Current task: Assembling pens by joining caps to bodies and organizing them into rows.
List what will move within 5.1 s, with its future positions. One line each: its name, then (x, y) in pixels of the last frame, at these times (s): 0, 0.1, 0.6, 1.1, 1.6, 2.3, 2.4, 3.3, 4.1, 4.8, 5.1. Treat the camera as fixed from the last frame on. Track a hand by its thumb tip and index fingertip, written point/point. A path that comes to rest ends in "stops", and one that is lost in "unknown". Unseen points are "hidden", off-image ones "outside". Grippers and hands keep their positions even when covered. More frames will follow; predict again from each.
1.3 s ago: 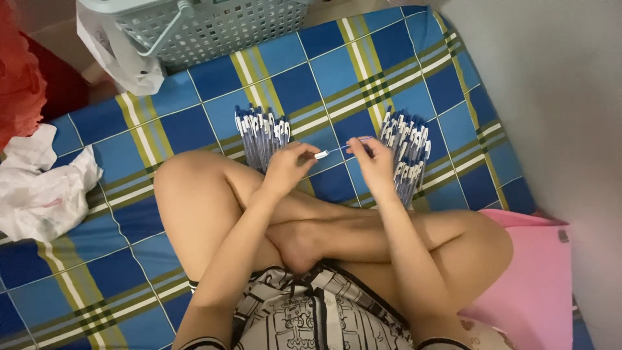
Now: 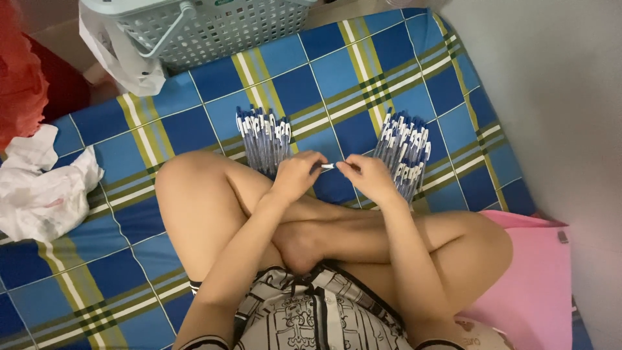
blue pen with white clip: (327, 166) (330, 168) (410, 164) (405, 165) hidden hidden hidden hidden hidden hidden hidden
blue pen with white clip: hidden hidden hidden (275, 131) (278, 129) (341, 159) (341, 159) (333, 148) (303, 140) (315, 152) (319, 154)
ink refill with blue cap: hidden hidden hidden hidden hidden (352, 149) (353, 149) (347, 159) (352, 139) (351, 144) (339, 149)
left hand: (320, 169)/(325, 163) (323, 171)/(327, 167) (286, 140)/(278, 124) (289, 137)/(276, 122) (298, 141)/(291, 126) (335, 166)/(341, 159) (334, 167)/(340, 159) (317, 142)/(324, 143) (300, 148)/(305, 142) (311, 157)/(315, 150) (314, 161)/(317, 153)
right hand: (341, 164)/(344, 175) (338, 162)/(340, 181) (403, 165)/(415, 164) (399, 163)/(403, 161) (396, 160)/(403, 160) (355, 144)/(349, 143) (358, 141)/(351, 140) (347, 147)/(337, 150) (366, 134)/(360, 141) (371, 130)/(359, 143) (344, 148)/(340, 144)

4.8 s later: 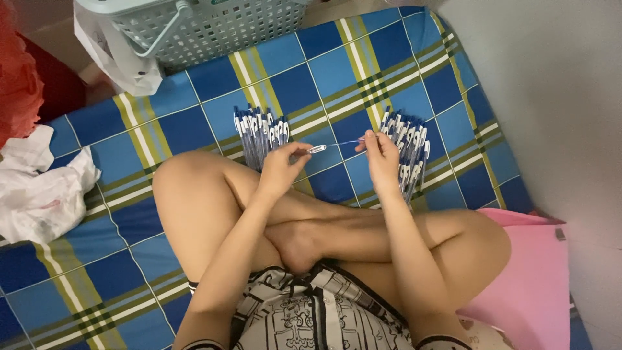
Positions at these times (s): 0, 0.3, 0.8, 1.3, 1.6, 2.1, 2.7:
blue pen with white clip: (313, 151) (317, 153) (327, 158) (326, 160) (328, 163) (330, 168) (367, 173)
ink refill with blue cap: (350, 143) (338, 148) (341, 149) (339, 157) hidden hidden hidden
left hand: (310, 156)/(313, 149) (312, 160)/(315, 152) (321, 167)/(324, 158) (319, 167)/(322, 159) (320, 168)/(325, 162) (323, 171)/(323, 167) (281, 142)/(273, 133)
right hand: (369, 128)/(357, 141) (342, 147)/(338, 143) (353, 140)/(343, 139) (343, 149)/(338, 152) (342, 149)/(340, 161) (337, 152)/(338, 189) (352, 169)/(352, 167)

